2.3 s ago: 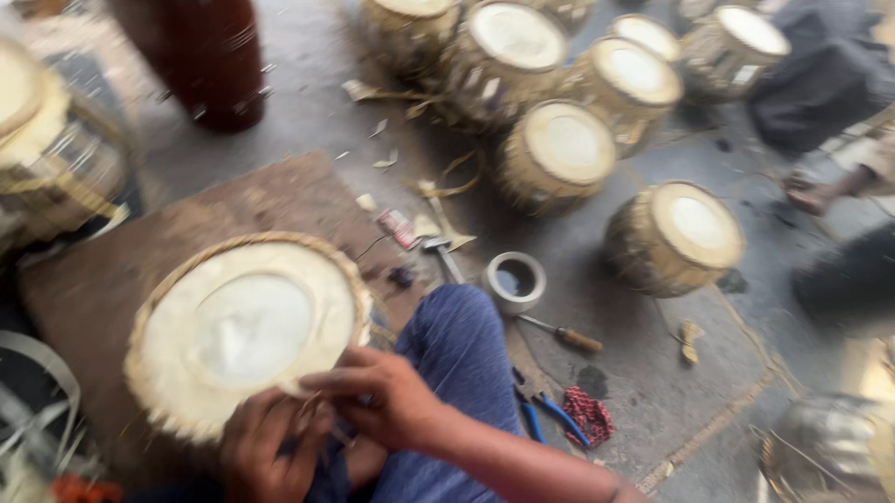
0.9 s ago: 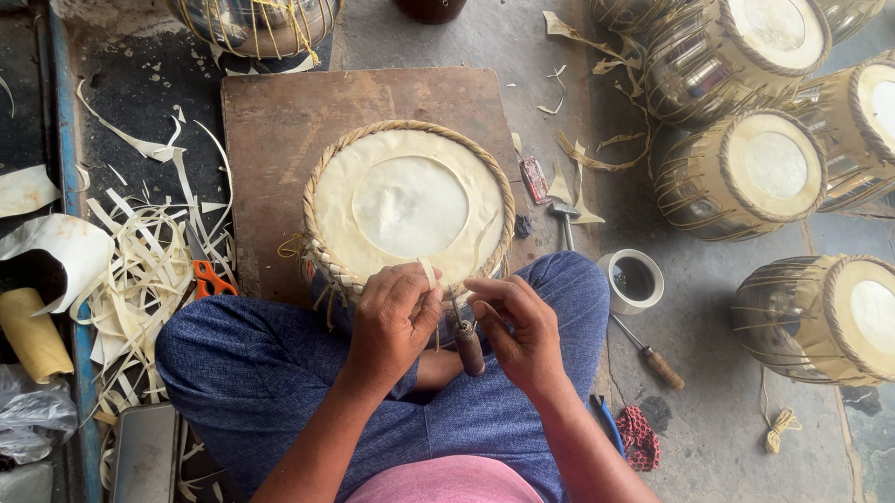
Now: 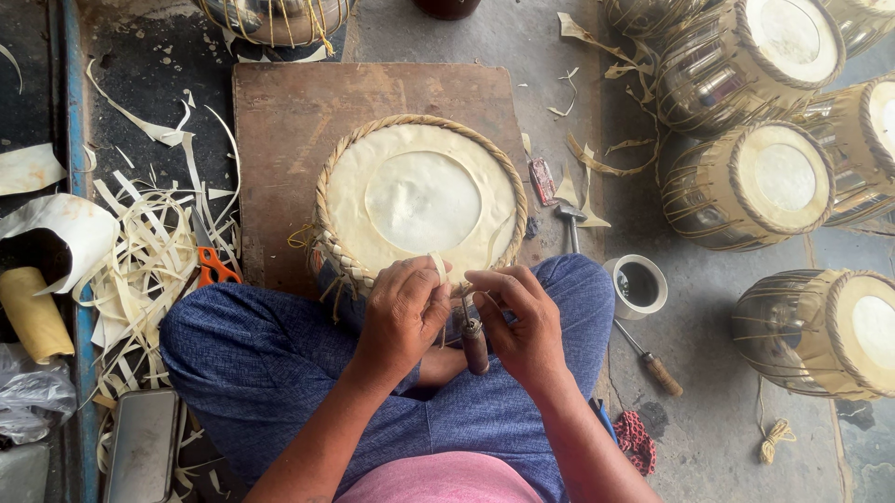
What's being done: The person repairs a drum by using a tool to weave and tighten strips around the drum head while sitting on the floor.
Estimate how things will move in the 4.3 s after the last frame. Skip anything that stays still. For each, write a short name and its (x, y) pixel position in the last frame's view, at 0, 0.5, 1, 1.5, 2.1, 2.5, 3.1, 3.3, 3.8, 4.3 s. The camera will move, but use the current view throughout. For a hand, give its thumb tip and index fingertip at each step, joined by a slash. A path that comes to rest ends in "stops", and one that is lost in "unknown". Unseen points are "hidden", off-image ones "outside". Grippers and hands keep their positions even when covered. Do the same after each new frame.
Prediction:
metal drum with cream skin head and braided rim: (421, 210) (419, 212) (420, 213) (420, 213) (422, 209) (412, 195) (433, 195) (452, 204) (418, 200) (423, 210)
awl with dark wooden handle: (474, 341) (474, 341) (474, 341) (474, 341) (472, 333) (452, 256) (447, 368) (447, 364) (448, 355) (449, 343)
thin cream hide strip: (439, 267) (449, 276) (450, 276) (449, 277) (471, 273) hidden hidden hidden (469, 264) (461, 315)
left hand: (447, 284)/(441, 280) (462, 291)/(451, 285) (464, 292)/(457, 281) (460, 292)/(454, 275) (456, 292)/(460, 289) (431, 198)/(437, 188) (453, 205)/(458, 202) (455, 287)/(461, 287) (435, 302)/(449, 282) (443, 303)/(448, 278)
right hand: (476, 297)/(472, 276) (477, 297)/(477, 274) (476, 293)/(476, 269) (470, 292)/(465, 260) (455, 351)/(473, 318) (450, 295)/(469, 262) (453, 383)/(448, 363) (474, 334)/(470, 334) (441, 345)/(455, 343) (479, 336)/(472, 351)

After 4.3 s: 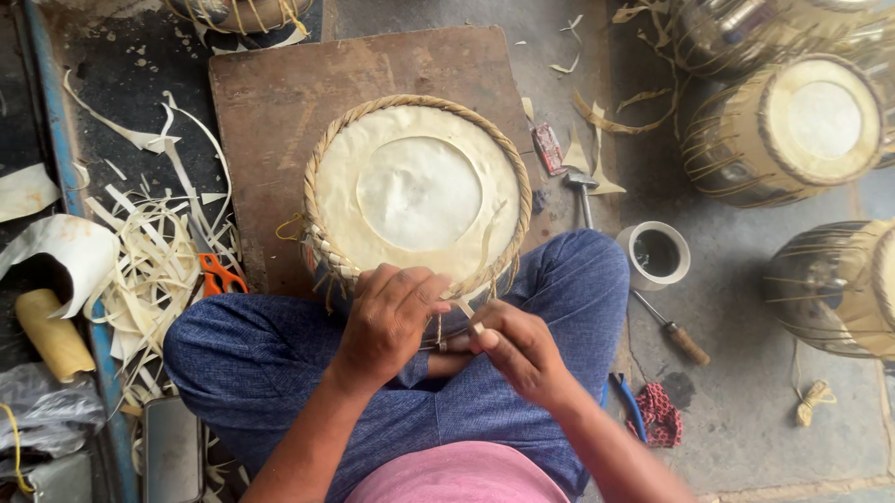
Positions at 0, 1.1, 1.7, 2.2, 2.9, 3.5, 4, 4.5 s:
metal drum with cream skin head and braided rim: (417, 205) (403, 172) (412, 160) (409, 167) (411, 174) (402, 199) stops
awl with dark wooden handle: (456, 344) (518, 315) (507, 267) (498, 272) (482, 251) (466, 340) (466, 348) (466, 348)
thin cream hide strip: (467, 310) (446, 290) (446, 290) (446, 290) (446, 290) (450, 298) (453, 305) (446, 284)
left hand: (446, 303)/(449, 278) (429, 211)/(421, 197) (485, 214)/(434, 175) (486, 201)/(431, 180) (469, 192)/(423, 185) (443, 289)/(443, 281) (432, 296)/(453, 278) (442, 303)/(446, 271)
right hand: (486, 336)/(481, 349) (536, 345)/(519, 306) (523, 295)/(516, 251) (516, 285)/(502, 253) (481, 276)/(487, 234) (468, 350)/(471, 312) (470, 324)/(464, 324) (464, 286)/(462, 255)

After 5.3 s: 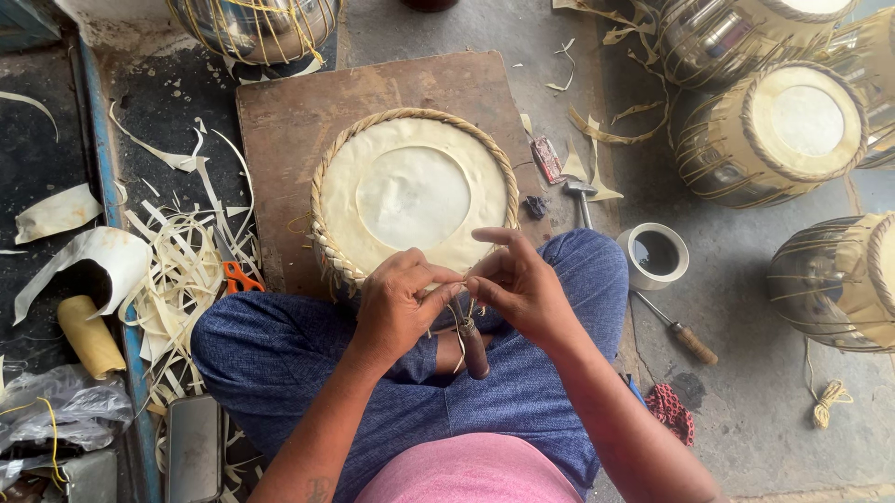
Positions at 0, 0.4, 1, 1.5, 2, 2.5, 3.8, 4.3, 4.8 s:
metal drum with cream skin head and braided rim: (414, 207) (414, 207) (414, 207) (414, 207) (412, 203) (410, 198) (415, 207) (412, 207) (377, 193)
thin cream hide strip: (456, 288) (457, 285) (454, 279) (448, 283) (450, 297) (452, 303) (454, 292) (456, 310) (380, 294)
left hand: (459, 286)/(456, 278) (457, 278)/(451, 273) (434, 280)/(429, 275) (444, 278)/(436, 279) (454, 294)/(449, 259) (449, 270)/(449, 251) (450, 299)/(459, 274) (444, 292)/(443, 264) (345, 239)/(347, 230)
right hand: (469, 285)/(477, 236) (470, 282)/(482, 228) (481, 274)/(481, 245) (477, 275)/(475, 253) (475, 279)/(469, 247) (463, 295)/(477, 276) (455, 297)/(466, 302) (469, 350)/(477, 345) (474, 370)/(478, 374)

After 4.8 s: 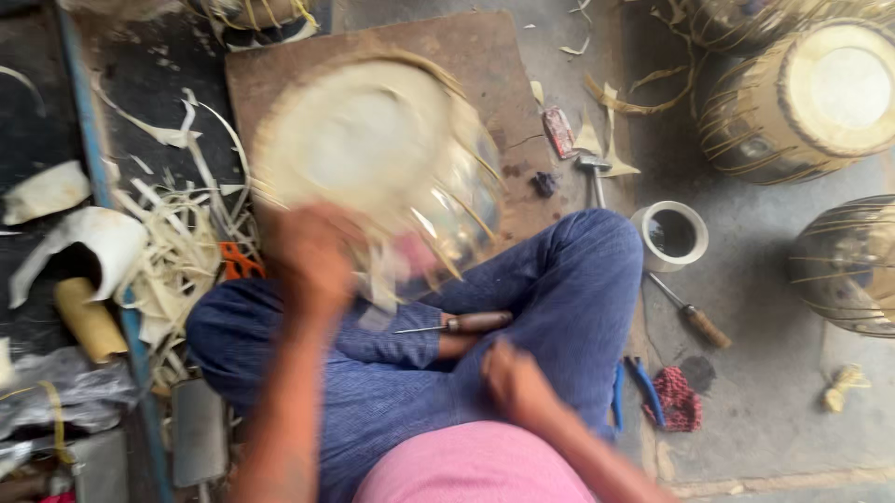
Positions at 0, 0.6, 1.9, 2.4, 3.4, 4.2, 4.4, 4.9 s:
metal drum with cream skin head and braided rim: (378, 170) (405, 163) (415, 189) stops
awl with dark wooden handle: (467, 324) (467, 324) (682, 278) (711, 237) (437, 175) (379, 207) (392, 208) (393, 247)
thin cream hide strip: (380, 279) (437, 235) (434, 326) stops
left hand: (343, 221)/(345, 212) (436, 234)/(425, 214) (429, 288)/(411, 274) (432, 288)/(417, 280) (413, 255)/(405, 236) (396, 251)/(391, 234) (392, 252)/(389, 230) (388, 260)/(382, 235)
right hand: (478, 358)/(482, 361) (457, 242)/(469, 239) (668, 292)/(700, 268) (723, 234)/(732, 223) (467, 135)/(471, 137) (379, 123)/(368, 143) (386, 134)/(388, 161) (410, 167)/(401, 196)

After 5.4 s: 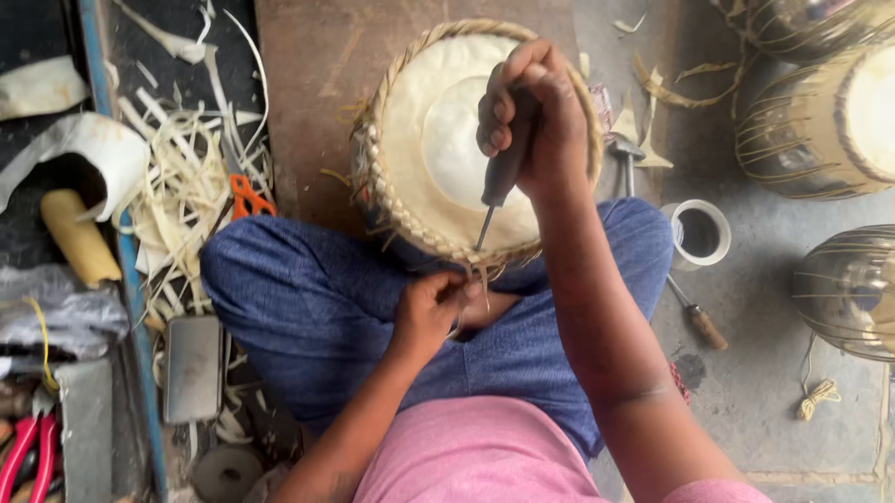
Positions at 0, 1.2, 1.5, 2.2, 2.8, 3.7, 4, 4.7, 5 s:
metal drum with cream skin head and braided rim: (475, 148) (475, 148) (475, 148) (475, 148) (475, 148) (473, 144) (476, 154) (492, 141) (492, 141)
awl with dark wooden handle: (503, 168) (513, 154) (515, 160) (500, 166) (499, 168) (501, 150) (507, 201) (521, 316) (521, 316)
thin cream hide strip: (468, 286) (452, 276) (453, 275) (446, 274) (448, 272) (482, 280) (472, 291) (488, 258) (522, 209)
left hand: (478, 287)/(471, 295) (469, 279)/(445, 287) (464, 278)/(444, 283) (455, 274)/(436, 277) (454, 273)/(435, 276) (506, 299)/(498, 255) (485, 278)/(496, 266) (469, 265)/(469, 224) (464, 250)/(465, 217)
right hand: (534, 62)/(513, 78) (540, 220)/(541, 220) (503, 105)/(521, 62) (507, 94)/(506, 79) (511, 101)/(507, 77) (505, 114)/(557, 66) unknown

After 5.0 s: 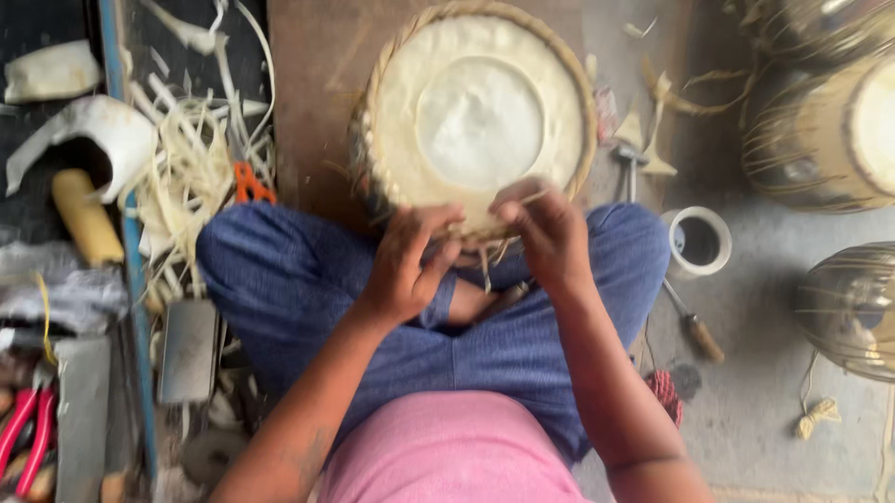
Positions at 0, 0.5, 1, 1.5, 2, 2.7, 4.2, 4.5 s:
metal drum with cream skin head and braided rim: (475, 129) (499, 138) (498, 137) (508, 136) (520, 154) (534, 128) (469, 115) (468, 127)
awl with dark wooden handle: (509, 298) (509, 298) (509, 298) (509, 298) (506, 325) (807, 281) (562, 204) (543, 174)
thin cream hide strip: (515, 207) (508, 271) (505, 268) (482, 261) (464, 249) (473, 241) (516, 291) (516, 291)
left hand: (457, 248)/(458, 215) (478, 256)/(466, 245) (486, 264)/(475, 240) (477, 258)/(472, 241) (481, 255)/(471, 223) (489, 248)/(478, 229) (511, 261)/(484, 243) (507, 264)/(489, 244)
right hand: (502, 215)/(504, 208) (485, 242)/(491, 234) (562, 242)/(555, 254) (501, 278)/(507, 282) (501, 332)/(500, 317) (751, 296)/(791, 255) (597, 256)/(640, 214) (578, 190)/(584, 180)

